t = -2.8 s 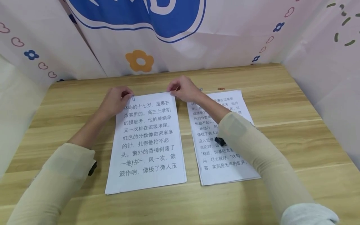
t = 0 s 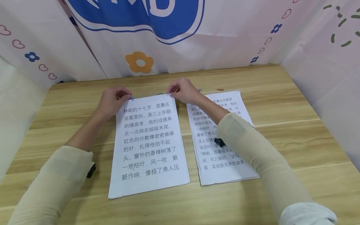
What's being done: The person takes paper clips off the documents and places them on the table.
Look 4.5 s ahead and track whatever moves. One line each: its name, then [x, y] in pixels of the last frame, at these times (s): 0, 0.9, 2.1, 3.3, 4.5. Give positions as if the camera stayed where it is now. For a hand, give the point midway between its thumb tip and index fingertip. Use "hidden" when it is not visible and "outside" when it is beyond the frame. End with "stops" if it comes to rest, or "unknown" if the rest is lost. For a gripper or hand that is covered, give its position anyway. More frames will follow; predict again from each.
blue paper clip: [131, 98] [131, 97] [134, 95] [137, 91] [138, 93]

